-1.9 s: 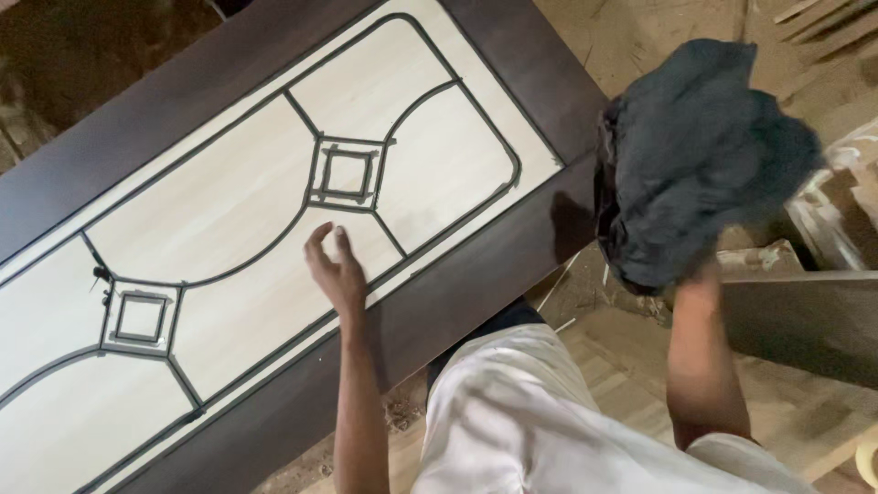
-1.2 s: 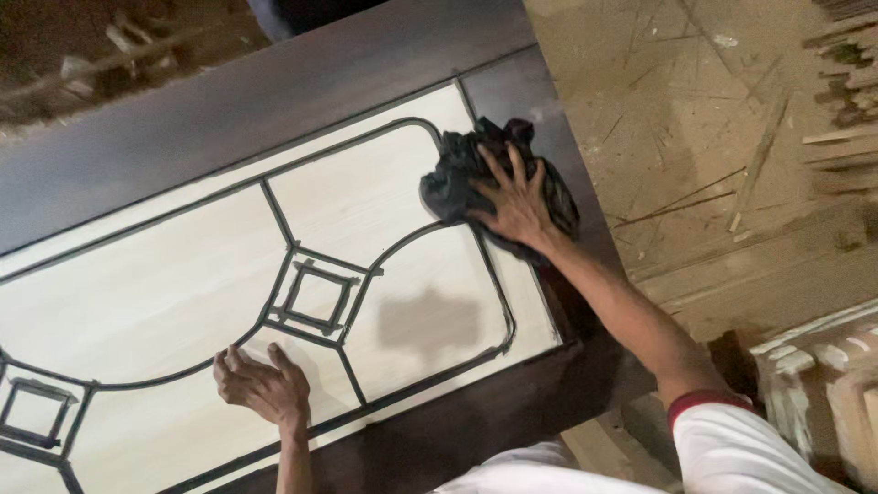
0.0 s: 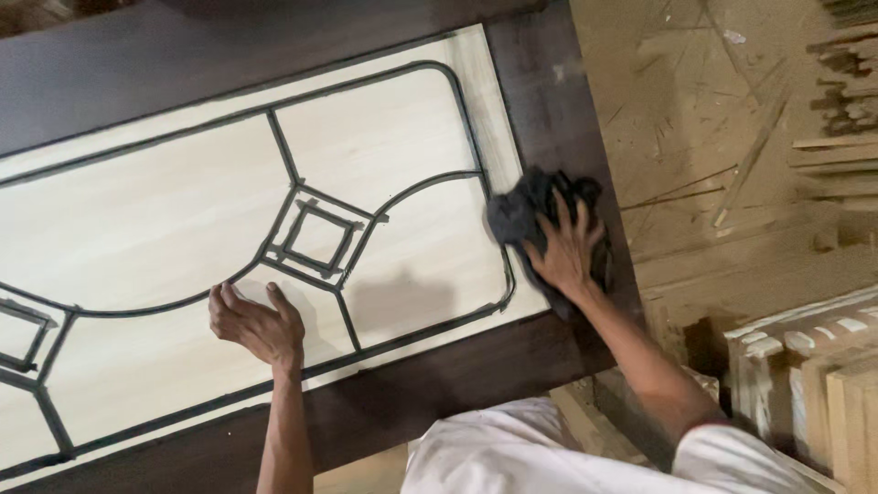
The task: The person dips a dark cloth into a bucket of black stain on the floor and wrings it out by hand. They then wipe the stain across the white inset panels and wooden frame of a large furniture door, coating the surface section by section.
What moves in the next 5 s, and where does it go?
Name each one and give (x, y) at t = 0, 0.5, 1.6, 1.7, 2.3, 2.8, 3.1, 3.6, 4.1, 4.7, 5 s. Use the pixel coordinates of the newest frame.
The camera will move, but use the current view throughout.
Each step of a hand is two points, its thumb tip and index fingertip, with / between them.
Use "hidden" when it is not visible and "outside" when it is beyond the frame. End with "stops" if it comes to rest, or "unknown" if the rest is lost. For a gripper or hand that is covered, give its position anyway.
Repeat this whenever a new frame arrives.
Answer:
dark cloth: (549, 231) hidden (538, 227) (538, 227) (530, 235) stops
left hand: (270, 284)/(226, 283) (270, 289)/(221, 289) (261, 289)/(221, 286) (305, 267)/(278, 253) (509, 134)/(488, 94) (490, 120)/(485, 100) (478, 108)/(478, 95) (481, 96)/(467, 92) (485, 101)/(469, 83) (482, 93)/(467, 75) (488, 91)/(472, 77)

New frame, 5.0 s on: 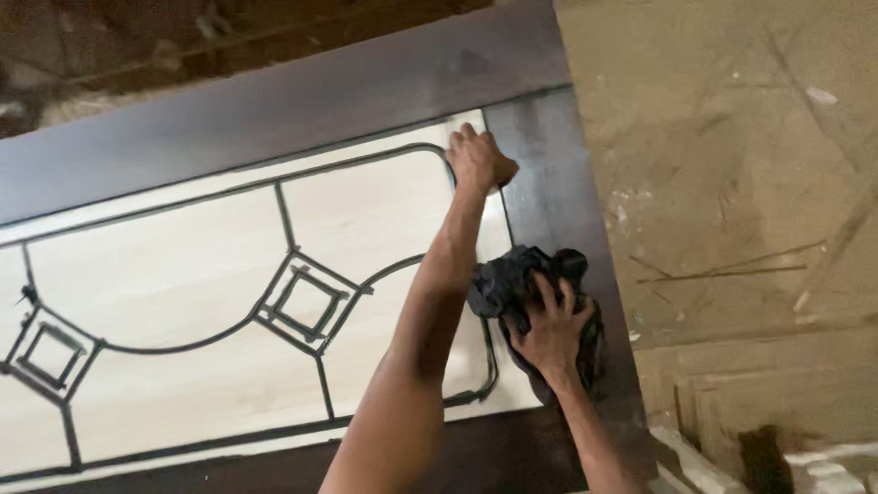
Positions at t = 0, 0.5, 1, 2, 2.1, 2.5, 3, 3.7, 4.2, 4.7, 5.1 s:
dark cloth: (538, 310) (551, 295) (552, 293) (550, 297) (550, 297) (538, 305) (533, 308) (537, 302) stops
left hand: (502, 163)/(489, 148) (504, 159)/(493, 139) (505, 157)/(493, 138) (507, 158)/(495, 141) (507, 157)/(495, 139) (504, 163)/(489, 147) (501, 161)/(481, 149) (499, 151)/(473, 128) stops
right hand: (509, 320)/(524, 298) (519, 306)/(537, 282) (520, 304)/(536, 278) (516, 306)/(532, 281) (516, 306)/(530, 281) (509, 311)/(525, 287) (506, 315)/(519, 288) (509, 311)/(522, 284) stops

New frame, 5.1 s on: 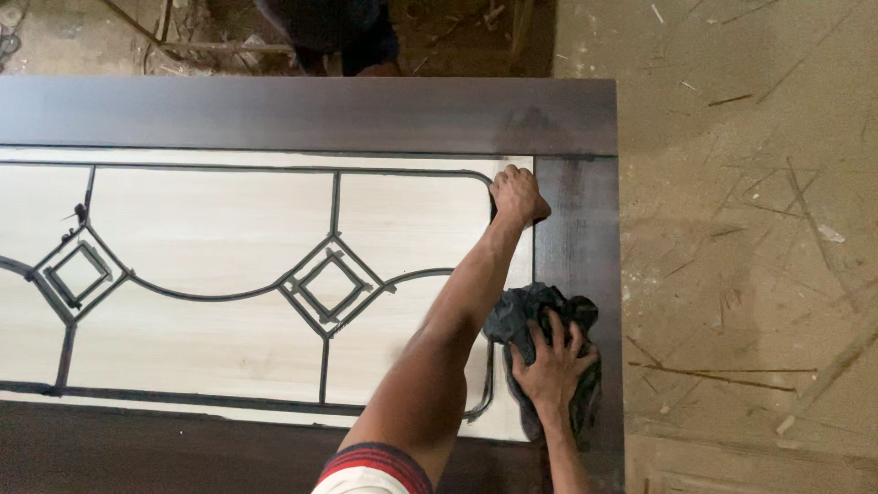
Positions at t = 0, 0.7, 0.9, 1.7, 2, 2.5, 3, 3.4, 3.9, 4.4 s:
dark cloth: (545, 349) (540, 351) (539, 352) (539, 352) (541, 353) (541, 351) (543, 314) (553, 219) (555, 235) (626, 424)
left hand: (535, 203)/(520, 177) (536, 196)/(527, 181) (535, 203)/(525, 188) (527, 204)/(520, 186) (530, 201)/(520, 181) (528, 205)/(524, 182) (441, 239)/(432, 227) (238, 430)/(224, 432) (248, 411)/(230, 420) (253, 403)/(236, 406)
right hand: (515, 345)/(533, 325) (512, 350)/(532, 331) (511, 349)/(531, 330) (511, 351)/(530, 332) (512, 351)/(530, 331) (512, 351)/(532, 330) (519, 318)/(534, 294) (531, 221)/(545, 193) (523, 227)/(546, 203) (602, 406)/(634, 398)

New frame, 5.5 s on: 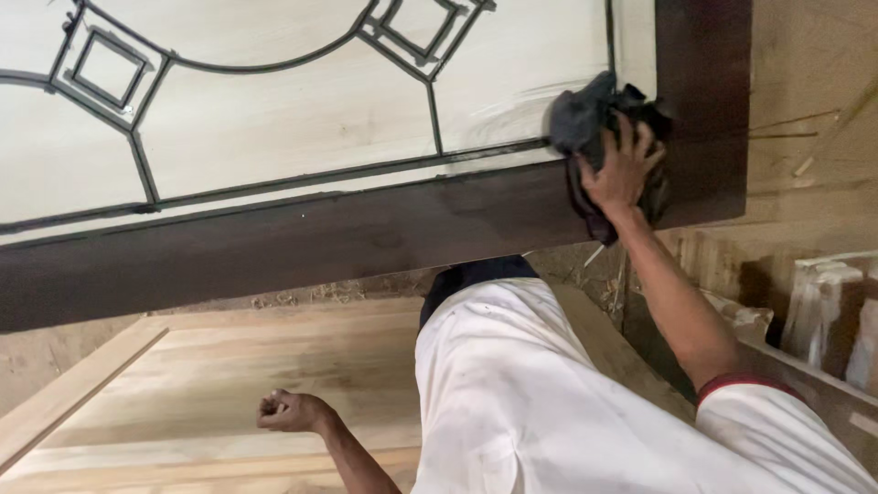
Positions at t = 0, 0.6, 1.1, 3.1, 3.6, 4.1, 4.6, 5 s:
dark cloth: (609, 151) (349, 173) (712, 110) hidden outside outside outside outside
left hand: (269, 391)/(263, 399) (264, 246)/(247, 247) (216, 263)/(200, 264) (211, 103)/(181, 110) (233, 107)/(198, 95) (235, 92)/(199, 78) (246, 97)/(208, 82) (239, 92)/(201, 77)
right hand: (577, 157)/(604, 127) (341, 208)/(310, 178) (676, 91)/(714, 88) unknown

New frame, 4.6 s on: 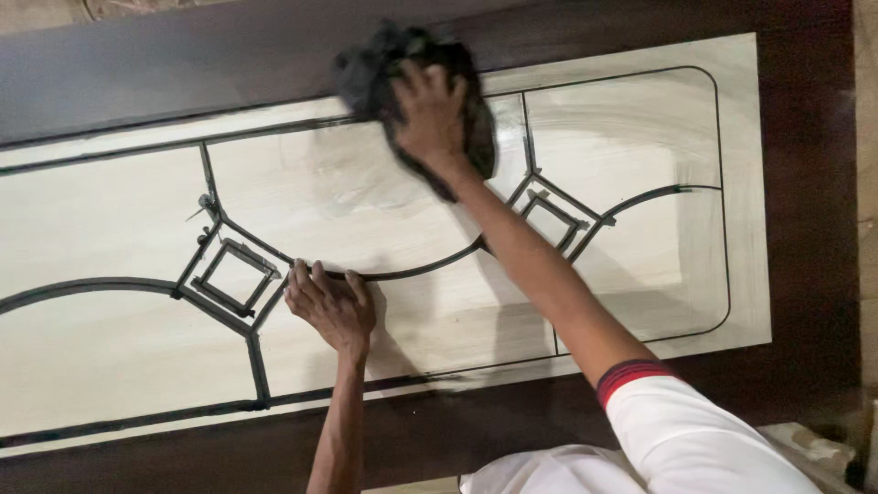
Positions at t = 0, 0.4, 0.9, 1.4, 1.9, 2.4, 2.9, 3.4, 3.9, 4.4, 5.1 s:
dark cloth: (418, 102) (567, 122) (544, 292) (654, 229) (776, 159) (566, 207) (506, 237) (521, 193) (708, 225) (478, 241) (776, 337)
left hand: (351, 275)/(317, 264) (343, 268)/(311, 258) (343, 272)/(313, 262) (344, 274)/(313, 264) (344, 270)/(313, 264) (339, 263)/(308, 256) (337, 263)/(307, 255) (342, 272)/(313, 258) (346, 265)/(318, 252) (344, 269)/(323, 246) (148, 407)/(131, 398)
right hand: (389, 119)/(395, 75) (530, 137)/(543, 104) (534, 321)/(520, 292) unknown

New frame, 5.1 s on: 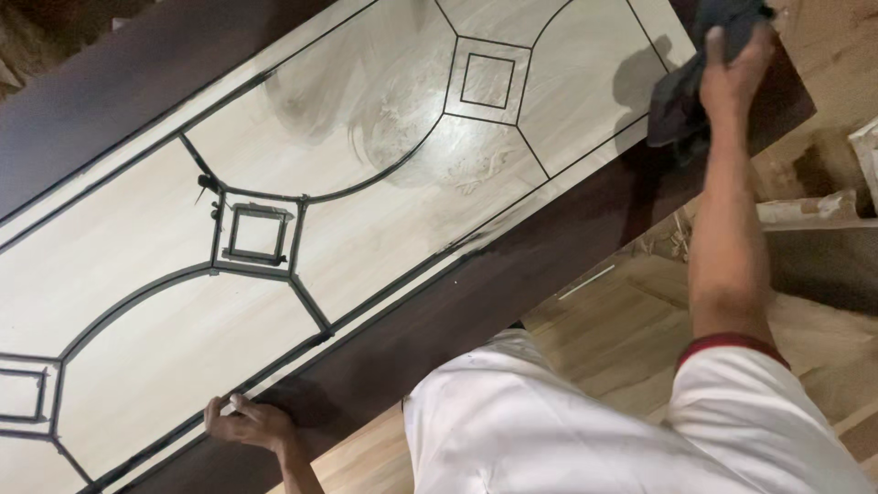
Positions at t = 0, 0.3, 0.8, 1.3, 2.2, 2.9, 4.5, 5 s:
dark cloth: (711, 75) (589, 207) (334, 284) (645, 141) (551, 180) (364, 307) (344, 231) hidden
left hand: (231, 391)/(214, 397) (247, 371)/(236, 386) (249, 378)/(235, 389) (253, 375)/(241, 385) (172, 428)/(166, 434) (169, 324)/(143, 318) (163, 330)/(145, 329) (190, 333)/(152, 332)
right hand: (703, 20)/outside (587, 195)/(600, 173) (342, 302)/(310, 284) (624, 143)/(655, 125) (524, 181)/(556, 158) (384, 326)/(361, 305) (362, 255)/(336, 230) unknown

